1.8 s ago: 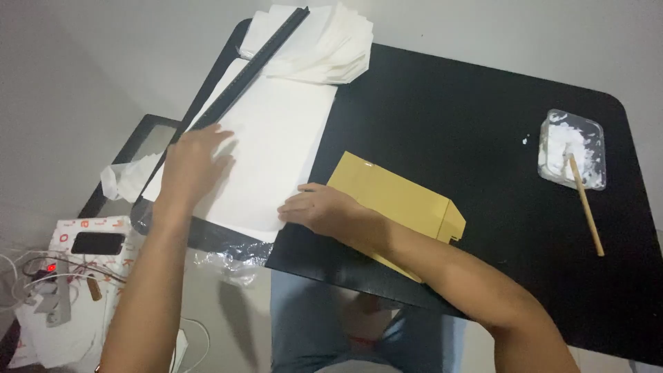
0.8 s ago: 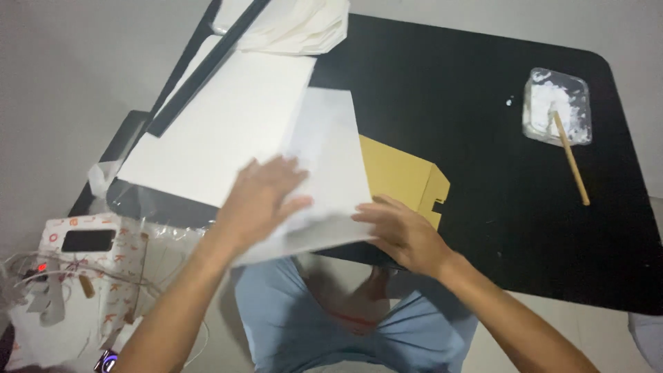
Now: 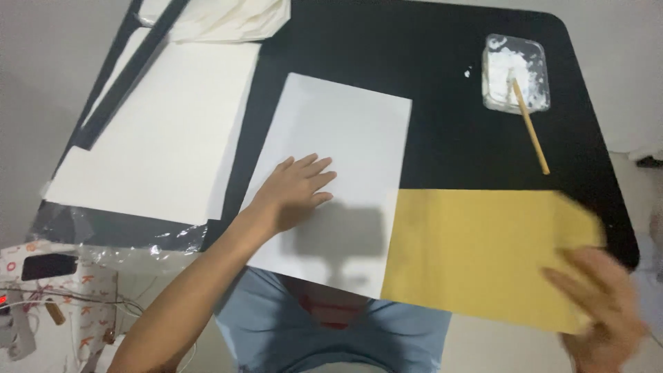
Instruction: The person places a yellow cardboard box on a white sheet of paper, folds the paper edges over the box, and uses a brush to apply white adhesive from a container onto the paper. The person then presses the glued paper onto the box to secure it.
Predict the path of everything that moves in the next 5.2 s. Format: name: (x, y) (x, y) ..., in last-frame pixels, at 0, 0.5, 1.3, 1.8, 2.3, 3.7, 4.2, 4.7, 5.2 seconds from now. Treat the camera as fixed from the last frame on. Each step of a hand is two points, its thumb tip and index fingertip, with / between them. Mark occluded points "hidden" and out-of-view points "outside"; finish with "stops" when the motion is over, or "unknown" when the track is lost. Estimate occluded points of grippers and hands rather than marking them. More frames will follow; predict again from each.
white sheet of paper: (328, 184) (362, 194) (383, 199) (381, 190) (380, 186) (381, 180) stops
flat yellow cardboard box: (489, 256) (443, 222) (375, 172) (373, 169) (373, 162) (373, 154) stops
left hand: (328, 195)/(333, 180) (349, 194)/(366, 185) (308, 191)/(317, 188) (315, 169)/(321, 162) (316, 163)/(319, 152) (311, 165)/(320, 147) (315, 164)/(323, 150) stops

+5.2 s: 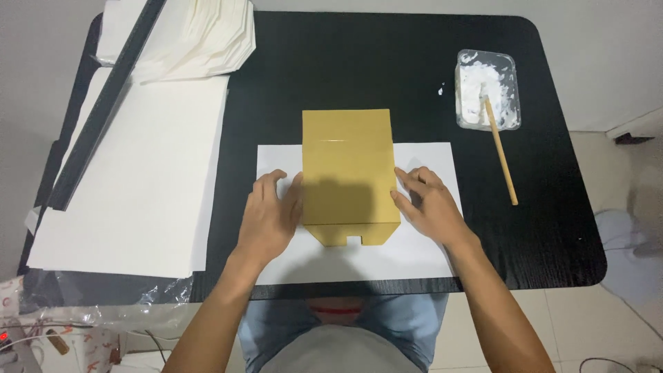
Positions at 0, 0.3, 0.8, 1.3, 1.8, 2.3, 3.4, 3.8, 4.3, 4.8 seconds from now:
white sheet of paper: (357, 212) (358, 213) (358, 212) (357, 213) (370, 213) (381, 212) (381, 214) (380, 216) (381, 213) (383, 211)
left hand: (296, 203)/(298, 183) (290, 201)/(253, 179) (299, 215)/(285, 179) (268, 201)/(236, 184) (273, 195)/(277, 180) (333, 207)/(326, 174) (343, 215)/(348, 179) (341, 215)/(348, 180) (341, 216)/(339, 180) (301, 303)/(315, 276)
right hand: (394, 192)/(397, 178) (394, 192)/(397, 176) (391, 195)/(397, 184) (394, 195)/(397, 177) (398, 194)/(396, 178) (395, 194)/(396, 182) (401, 194)/(413, 173) (403, 198)/(424, 169) (352, 210)/(336, 181) (351, 211)/(338, 185)

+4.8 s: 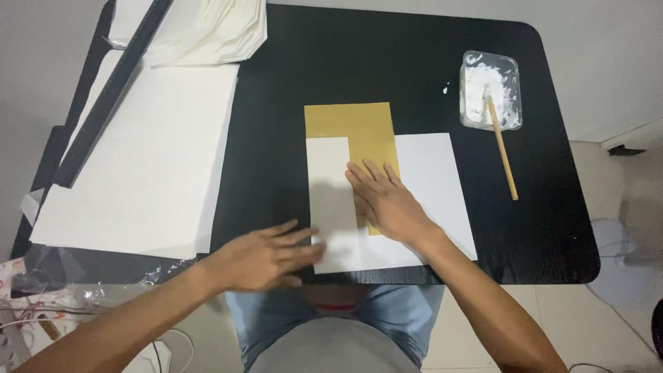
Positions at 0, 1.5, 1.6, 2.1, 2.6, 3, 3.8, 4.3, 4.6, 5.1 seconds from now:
white sheet of paper: (387, 200) (389, 202) (391, 199) (360, 205) stops
left hand: (304, 285)/(318, 261) (323, 199)/(329, 189) (324, 198)/(326, 190) (334, 203)/(339, 190) (337, 206)/(340, 176) (337, 205)/(352, 173) (333, 207)/(348, 184) stops
right hand: (356, 199)/(344, 173) (454, 195)/(458, 194) (458, 193)/(459, 195) (369, 191)/(372, 191) (338, 207)/(346, 198) (354, 199)/(354, 189) (392, 159)/(410, 129) (392, 233)/(425, 170) (397, 270)/(430, 198) (374, 252)/(379, 197)

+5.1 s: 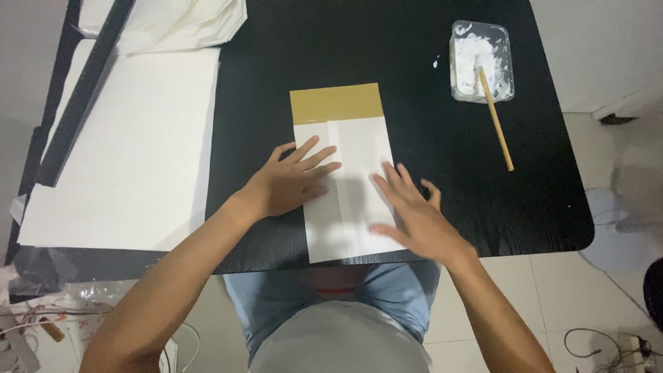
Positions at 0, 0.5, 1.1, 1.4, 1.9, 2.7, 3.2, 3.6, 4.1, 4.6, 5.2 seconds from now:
white sheet of paper: (350, 188) (349, 188) (350, 189) (349, 186) (349, 189) (339, 206) (339, 205) (339, 205) (372, 195) (364, 191) (365, 187)
flat yellow cardboard box: (343, 151) (342, 152) (343, 153) (342, 151) (341, 155) (321, 173) (321, 173) (321, 173) (323, 165) (323, 165) (325, 157)
wooden glue brush: (494, 116) (494, 116) (494, 116) (494, 116) (494, 116) (494, 116) (494, 116) (494, 116) (494, 116) (496, 112) (555, 69)
left hand: (323, 189)/(338, 163) (320, 179)/(327, 149) (323, 178)/(329, 149) (322, 179)/(335, 153) (322, 179)/(333, 156) (307, 203)/(314, 166) (306, 205)/(310, 163) (307, 206)/(302, 163) (307, 203)/(306, 167) (369, 146)/(378, 152) (355, 126)/(373, 140)
right hand: (369, 231)/(372, 176) (350, 186)/(343, 153) (347, 195)/(331, 164) (347, 195)/(327, 171) (339, 277)/(330, 198) (375, 267)/(366, 244) (384, 256)/(378, 251) (387, 252)/(384, 251) (454, 214)/(484, 189) (489, 117)/(507, 98) (537, 63)/(540, 62)

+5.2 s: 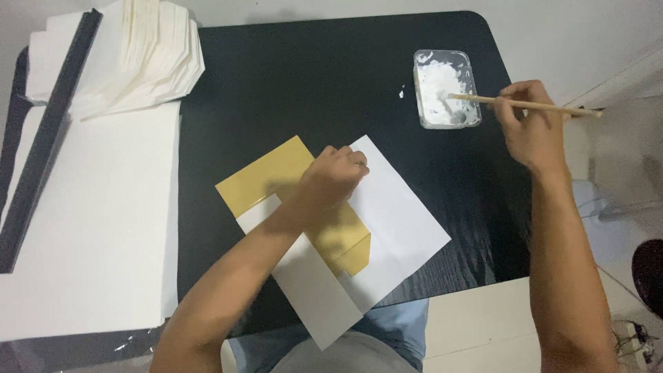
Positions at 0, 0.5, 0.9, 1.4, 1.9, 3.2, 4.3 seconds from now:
wooden glue brush: (520, 104) (554, 91) (559, 119) (526, 94) (561, 148) (458, 168) (480, 195)
left hand: (329, 173)/(348, 187) (329, 176)/(348, 187) (328, 175)/(356, 178) (337, 172)/(365, 170) (338, 174)/(366, 169) (343, 174)/(367, 166) (344, 176)/(367, 166)
right hand: (502, 98)/(505, 96) (543, 83)/(539, 86) (540, 105)/(541, 107) (506, 88)/(503, 91) (545, 132)/(543, 138) (439, 161)/(435, 155) (452, 183)/(446, 176)

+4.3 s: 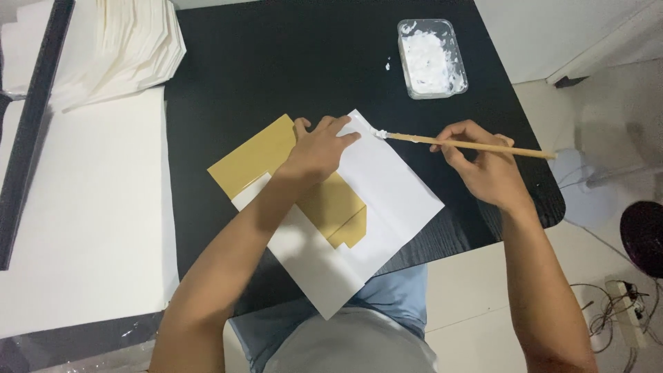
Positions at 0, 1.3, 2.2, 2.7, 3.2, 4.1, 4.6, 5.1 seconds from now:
wooden glue brush: (466, 145) (494, 184) (512, 213) (525, 224) (547, 242) (477, 154) (430, 147) (427, 145)
right hand: (440, 143)/(433, 136) (468, 175)/(464, 174) (489, 209)/(478, 201) (500, 221)/(487, 215) (520, 238)/(505, 236) (455, 148)/(456, 139) (404, 143)/(407, 136) (407, 142)/(406, 134)

